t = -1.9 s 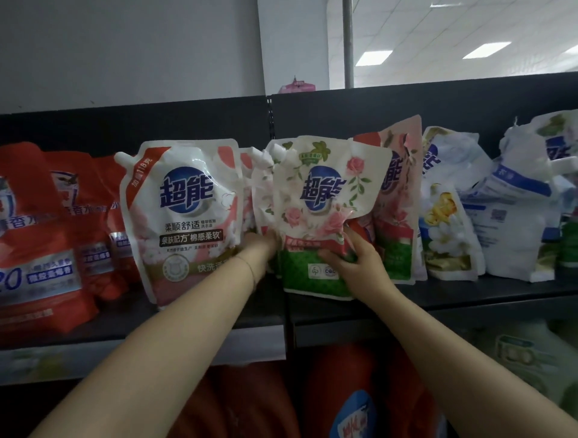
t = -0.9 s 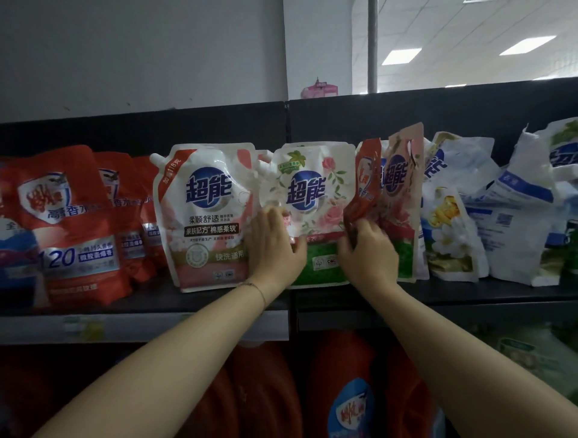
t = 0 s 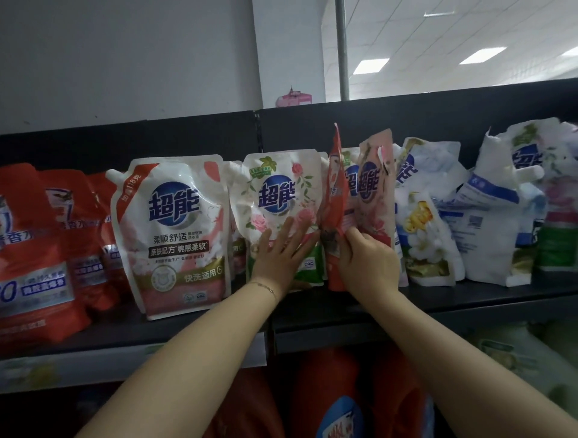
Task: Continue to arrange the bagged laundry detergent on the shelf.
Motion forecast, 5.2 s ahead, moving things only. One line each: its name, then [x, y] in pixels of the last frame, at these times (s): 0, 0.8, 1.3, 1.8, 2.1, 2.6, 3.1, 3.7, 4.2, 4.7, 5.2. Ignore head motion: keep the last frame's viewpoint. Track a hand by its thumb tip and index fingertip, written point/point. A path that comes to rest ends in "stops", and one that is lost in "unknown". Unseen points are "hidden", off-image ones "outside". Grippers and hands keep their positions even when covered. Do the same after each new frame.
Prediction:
red detergent pouch: [338, 210] [261, 218] [59, 220] [20, 250] [26, 249] [66, 245] [49, 253] [42, 259] stops
left hand: [313, 284]/[315, 229] [255, 245]/[270, 254] outside/[18, 246] outside outside [5, 259]/outside outside [87, 316]/[105, 297] [289, 279]/[293, 256] [366, 267]/[353, 243] [369, 267]/[360, 216]
right hand: [343, 238]/[349, 249] [285, 248]/[292, 272] [69, 253]/[98, 269] [28, 267]/[64, 241] outside/[69, 230] [42, 267]/[91, 227] [26, 286]/[79, 274] [116, 315]/[131, 314] [308, 266]/[322, 278] [363, 252]/[390, 235] [381, 254]/[374, 235]

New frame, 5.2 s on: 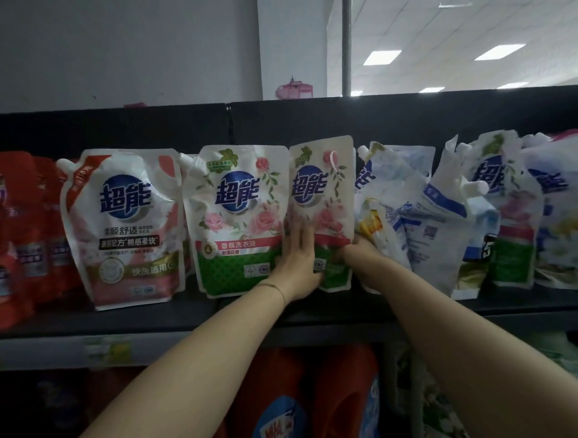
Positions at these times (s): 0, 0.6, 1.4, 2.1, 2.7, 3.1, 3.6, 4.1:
green and white rose detergent pouch: [322, 213] [327, 206] [326, 203] [331, 206] [368, 152] stops
white and blue detergent pouch: [384, 217] [384, 217] [384, 217] [405, 210] [390, 216] [379, 221] [367, 222] [370, 224]
white and blue detergent pouch: [444, 226] [444, 226] [444, 226] [444, 226] [462, 225] [447, 219] [423, 206] [438, 211]
left hand: [321, 271]/[316, 219] [333, 257]/[358, 223] [352, 248]/[362, 212] [388, 260]/[371, 227] [424, 248]/[372, 225] [399, 254]/[370, 224] [382, 261]/[364, 230] [377, 272]/[365, 240]
right hand: [334, 258]/[332, 238] [336, 249]/[375, 217] [344, 254]/[378, 214] [383, 249]/[388, 257] [458, 252]/[483, 274] [446, 247]/[457, 266] [412, 249]/[408, 249] [427, 250]/[441, 264]

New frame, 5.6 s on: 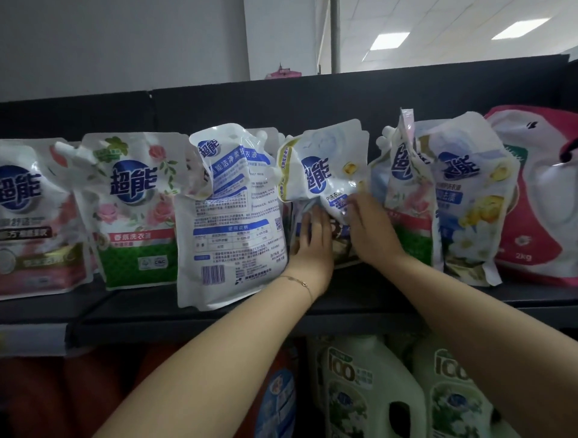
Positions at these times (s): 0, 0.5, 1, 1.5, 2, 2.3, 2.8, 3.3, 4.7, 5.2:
white and blue detergent pouch: [231, 219] [231, 219] [231, 219] [231, 219] [231, 219] [231, 219] [232, 212] [240, 213] [311, 215] [312, 209]
white and blue detergent pouch: [327, 191] [331, 196] [330, 196] [329, 193] [329, 187] [331, 186] [372, 170] stops
left hand: [320, 249]/[320, 210] [317, 255]/[320, 216] [320, 253]/[319, 217] [350, 242]/[321, 204] [333, 232]/[306, 201] [344, 251]/[314, 205] [276, 255]/[278, 252] [188, 222]/[193, 229] [280, 193]/[273, 204] [304, 197]/[266, 193]
right hand: [347, 206]/[345, 204] [345, 206]/[357, 175] [305, 200]/[305, 179] [313, 201]/[314, 175] [296, 208]/[310, 176] [298, 207]/[305, 179] [255, 193]/[267, 211] [198, 252]/[213, 256] [300, 283]/[307, 211] [321, 273]/[325, 205]

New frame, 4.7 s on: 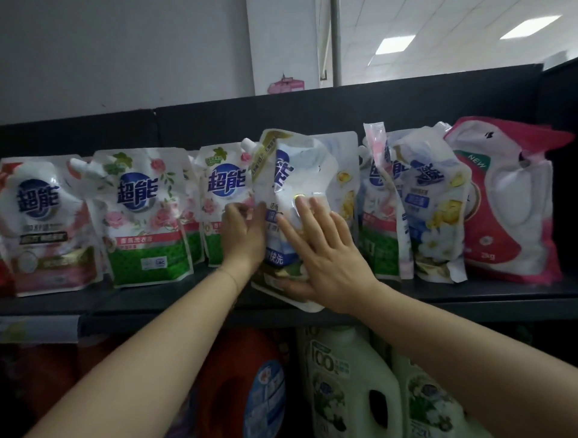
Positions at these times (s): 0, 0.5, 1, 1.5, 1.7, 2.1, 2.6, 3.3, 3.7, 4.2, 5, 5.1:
white and blue detergent pouch: [294, 219] [296, 214] [299, 210] [295, 209] stops
green and white rose detergent pouch: [384, 204] [384, 204] [384, 204] [384, 204] [384, 204] [384, 204] [384, 196] [380, 198] [381, 197] [383, 200] [410, 198] [409, 197]
white and blue detergent pouch: [435, 205] [435, 205] [435, 205] [435, 205] [435, 205] [435, 205] [434, 203] [429, 200] [433, 201] [425, 196] [424, 181] [426, 186]
left hand: [262, 201]/[258, 210] [283, 204]/[251, 201] [306, 268]/[287, 197] [302, 256]/[280, 196] [304, 252]/[282, 195] [362, 253]/[337, 234] [439, 245]/[365, 220] [409, 241]/[365, 226] [407, 240]/[366, 226] [409, 237]/[368, 229] [437, 228]/[386, 219] [435, 230]/[387, 225]
right hand: [276, 279]/[282, 216] [299, 272]/[302, 211] [286, 267]/[293, 205] [281, 255]/[287, 201] [288, 253]/[289, 197] [364, 276]/[363, 261] [443, 252]/[466, 245] [417, 245]/[455, 222] [424, 248]/[456, 219] [441, 241]/[441, 228] [424, 224]/[416, 229] [436, 228]/[427, 231]

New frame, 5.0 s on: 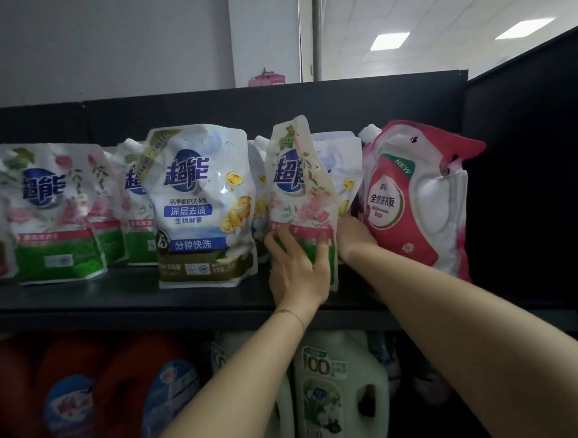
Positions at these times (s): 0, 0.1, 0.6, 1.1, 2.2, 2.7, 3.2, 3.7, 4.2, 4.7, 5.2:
green and white rose detergent pouch: [303, 203] [303, 202] [302, 209] [302, 209] [302, 209] [302, 209] [302, 209] [302, 209] [302, 206] [306, 206] [254, 192]
pink and white detergent pouch: [417, 199] [417, 199] [414, 200] [410, 200] [407, 196] [403, 197] [413, 195] [421, 197] stops
left hand: [322, 235]/[283, 223] [322, 237]/[284, 230] [393, 276]/[388, 261] [419, 272]/[381, 207] [424, 249]/[403, 205] [421, 242]/[418, 193] [397, 268]/[386, 237] [302, 270]/[299, 262] [294, 255]/[283, 236] [278, 240]/[280, 243] [223, 228]/[252, 232]
right hand: [339, 229]/[335, 233] [347, 233]/[342, 235] [394, 230]/[387, 211] [405, 262]/[397, 217] [417, 254]/[418, 198] [412, 251]/[418, 198] [398, 250]/[391, 228] [339, 250]/[317, 228] [334, 252]/[318, 233] [334, 236]/[323, 238] [305, 218]/[296, 248]

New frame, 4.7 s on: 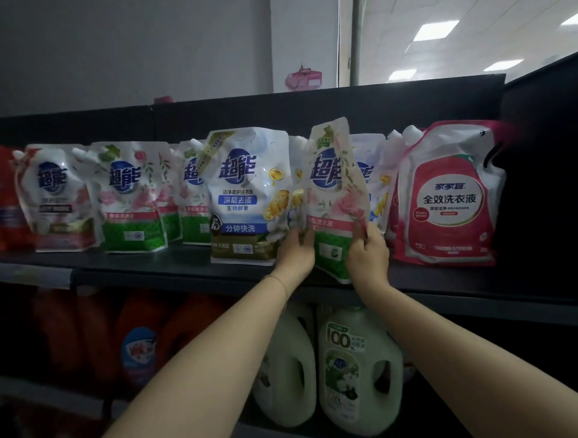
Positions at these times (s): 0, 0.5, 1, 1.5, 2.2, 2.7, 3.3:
green and white rose detergent pouch: [336, 200] [294, 187] [186, 190] [138, 181] [158, 195] [177, 195] [176, 194]
left hand: [311, 228]/[312, 231] [268, 214]/[289, 220] [145, 213]/[149, 220] [118, 210]/[113, 210] [167, 233]/[139, 191] [180, 249]/[164, 191] [177, 249]/[169, 195]
right hand: [359, 227]/[349, 229] [335, 209]/[327, 232] [226, 206]/[232, 224] [159, 207]/[182, 205] [157, 238]/[157, 194] [168, 244]/[175, 192] [170, 242]/[181, 188]

